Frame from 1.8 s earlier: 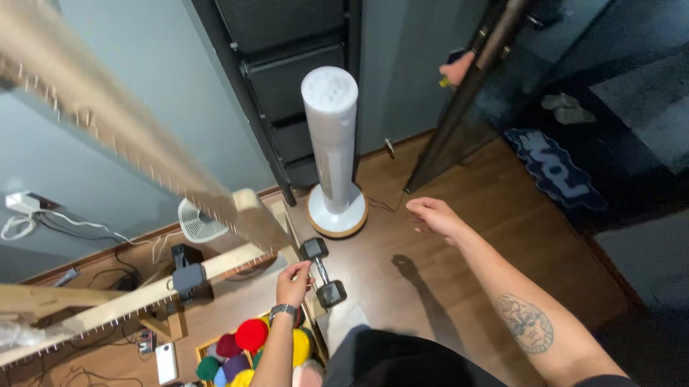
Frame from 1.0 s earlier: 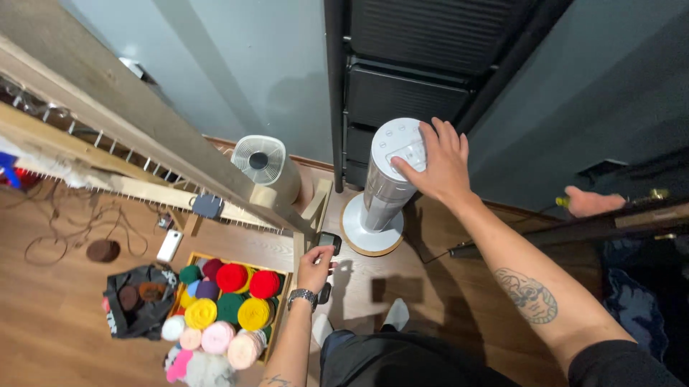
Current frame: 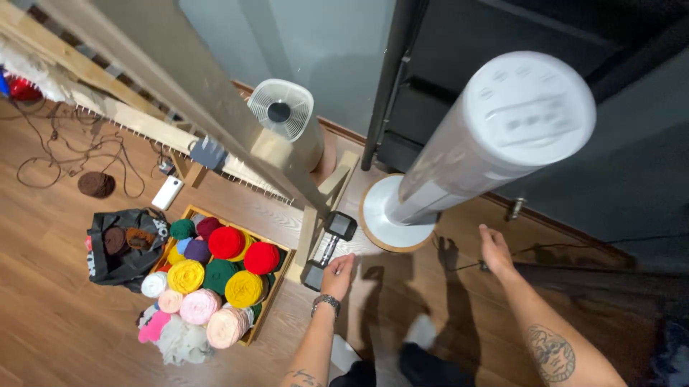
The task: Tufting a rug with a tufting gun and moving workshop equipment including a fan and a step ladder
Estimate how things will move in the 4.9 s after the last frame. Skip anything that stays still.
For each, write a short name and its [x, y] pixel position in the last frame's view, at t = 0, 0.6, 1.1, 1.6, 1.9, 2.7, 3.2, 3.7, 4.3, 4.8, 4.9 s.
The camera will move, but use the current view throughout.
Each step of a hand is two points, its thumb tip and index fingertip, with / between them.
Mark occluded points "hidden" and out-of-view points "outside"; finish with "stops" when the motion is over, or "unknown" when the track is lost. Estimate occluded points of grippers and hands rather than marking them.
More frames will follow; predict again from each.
white tower fan: [458, 161] [458, 161] [424, 210] [430, 263] [397, 308] outside outside outside outside outside outside
black fan power cord: [465, 268] [465, 268] [465, 268] [465, 268] [465, 268] [465, 268] [465, 268] [465, 268] [461, 300] [436, 282] [430, 283]
left hand: [354, 254]/[352, 256] [376, 233]/[357, 233] [392, 245]/[373, 244] [402, 296]/[380, 300] [393, 331]/[372, 337] [349, 386]/outside [355, 380]/outside [345, 383]/outside [343, 385]/outside [338, 385]/[346, 382] [337, 384]/[343, 378]
right hand: [481, 224]/[485, 229] [429, 210]/[442, 206] [428, 220]/[440, 211] [428, 263]/[430, 243] [409, 283]/[405, 263] [364, 335]/[362, 314] [421, 281]/[422, 268] [487, 286]/[488, 273] [467, 291]/[468, 285] [439, 275]/[437, 274] [432, 276]/[429, 274]

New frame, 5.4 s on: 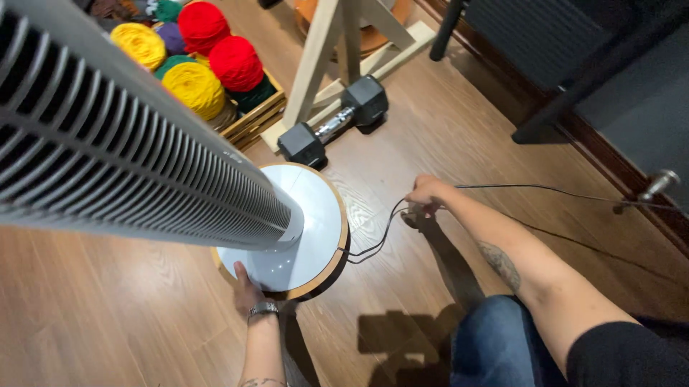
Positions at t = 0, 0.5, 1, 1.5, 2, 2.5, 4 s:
white tower fan: [162, 177] [124, 141] [132, 117] hidden hidden hidden hidden
black folding step ladder: [549, 48] [549, 48] [549, 48] [549, 48] [549, 48] [549, 48] outside
black fan power cord: [415, 196] [415, 184] [418, 188] [497, 244] stops
left hand: [237, 258]/[249, 276] [207, 225]/[216, 254] [205, 217]/[203, 241] [251, 252]/[230, 256] outside unknown
right hand: [407, 199]/[417, 205] [416, 187]/[419, 191] [418, 192]/[420, 193] [427, 197]/[431, 193] outside unknown

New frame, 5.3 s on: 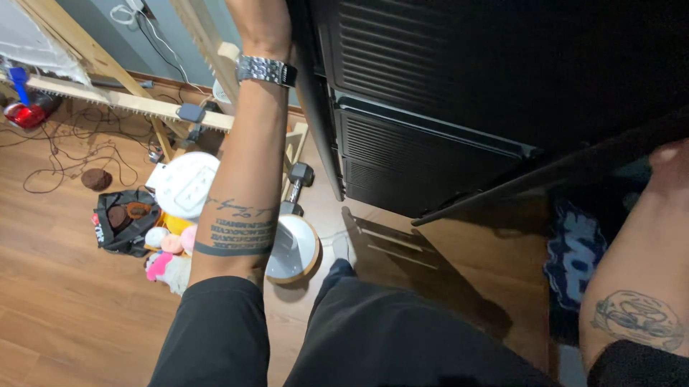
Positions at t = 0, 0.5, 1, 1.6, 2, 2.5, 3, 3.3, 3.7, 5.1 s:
white tower fan: [205, 196] [205, 196] [205, 196] [205, 196] [205, 196] [205, 196] [227, 224] [247, 219] [241, 221] [120, 252]
black folding step ladder: [452, 108] [397, 296] outside outside outside outside outside outside outside outside
left hand: outside/[289, 7] [217, 235]/[255, 193] outside outside outside outside outside outside outside outside

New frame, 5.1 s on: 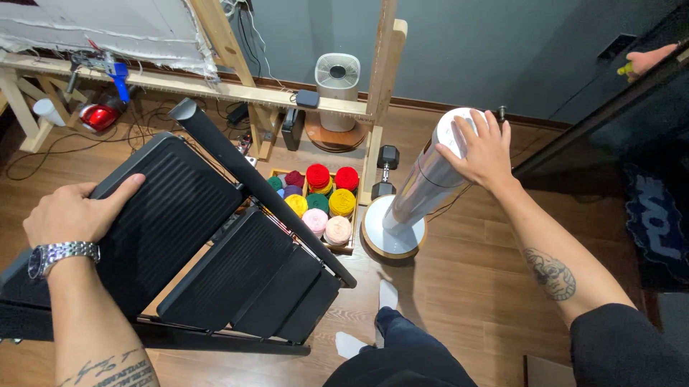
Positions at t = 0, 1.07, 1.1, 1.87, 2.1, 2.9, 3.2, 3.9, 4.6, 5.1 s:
black folding step ladder: [199, 253] [195, 252] [195, 253] [198, 260] [199, 265] [193, 254] [199, 252] [194, 260] [183, 271] [199, 266]
left hand: [142, 178]/[110, 193] [141, 177]/[109, 196] [141, 178]/[109, 196] [146, 181]/[115, 199] [149, 183]/[116, 198] [144, 177]/[114, 191] [144, 176]/[114, 192] [145, 184]/[100, 209] [140, 187]/[116, 213] [110, 168]/[112, 205]
right hand: [439, 148]/[455, 121] [443, 157]/[486, 113] [442, 156]/[486, 112] [429, 152]/[482, 109] [432, 150]/[481, 108] [441, 151]/[475, 106] [443, 153]/[482, 103] [413, 143]/[433, 112] [256, 105]/[267, 107] [413, 119]/[455, 94]

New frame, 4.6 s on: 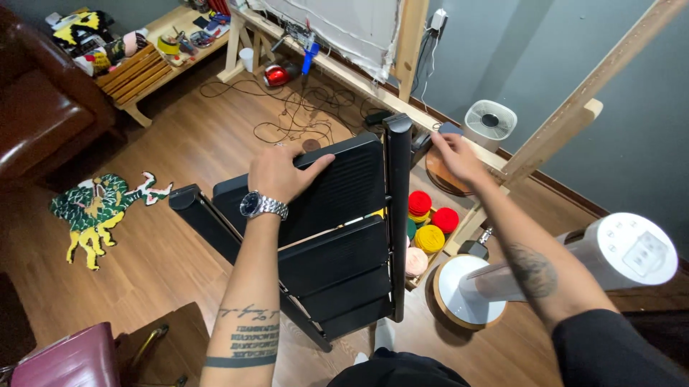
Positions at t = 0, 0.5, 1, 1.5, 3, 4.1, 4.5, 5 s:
white tower fan: [544, 271] [549, 279] [557, 285] [552, 295] [534, 285] [534, 285] [534, 285] hidden
black folding step ladder: [323, 236] [326, 237] [335, 244] [331, 259] [330, 264] [289, 247] [144, 251] [41, 197]
left hand: [332, 160]/[303, 169] [314, 135]/[297, 160] [305, 143]/[298, 168] [309, 159]/[305, 171] [308, 162]/[305, 170] [162, 238]/[194, 226] outside/[32, 241] outside
right hand: [431, 132]/[434, 136] [572, 210]/[636, 208] [579, 224]/[645, 225] [582, 253]/[642, 245] [466, 184]/[481, 166] [371, 130]/[340, 143] [233, 120]/[221, 131] [123, 84]/[130, 94]

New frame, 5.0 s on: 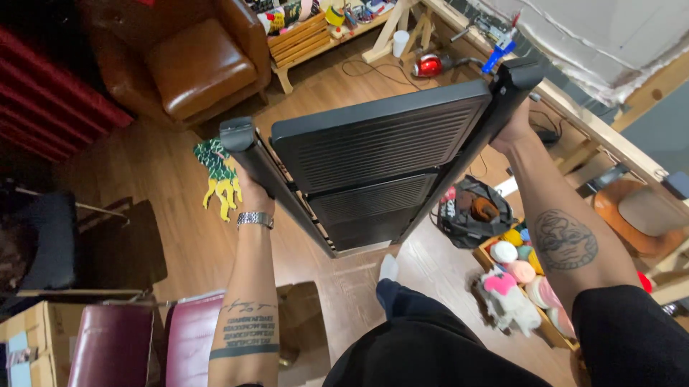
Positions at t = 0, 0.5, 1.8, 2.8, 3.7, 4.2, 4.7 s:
black folding step ladder: [371, 183] [324, 57] [319, 1] [347, 32] [341, 43] [355, 74] [367, 89]
left hand: [236, 146]/[277, 149] [241, 38]/[255, 47] outside/[257, 0] [254, 25]/[262, 23] [265, 21]/[265, 22] [268, 24]/[281, 30] [283, 46]/[296, 43]
right hand: [516, 73]/[479, 82] outside [343, 28]/[340, 66] [354, 57]/[338, 79] [355, 52]/[357, 97] [367, 104]/[381, 136] [374, 119]/[390, 152]

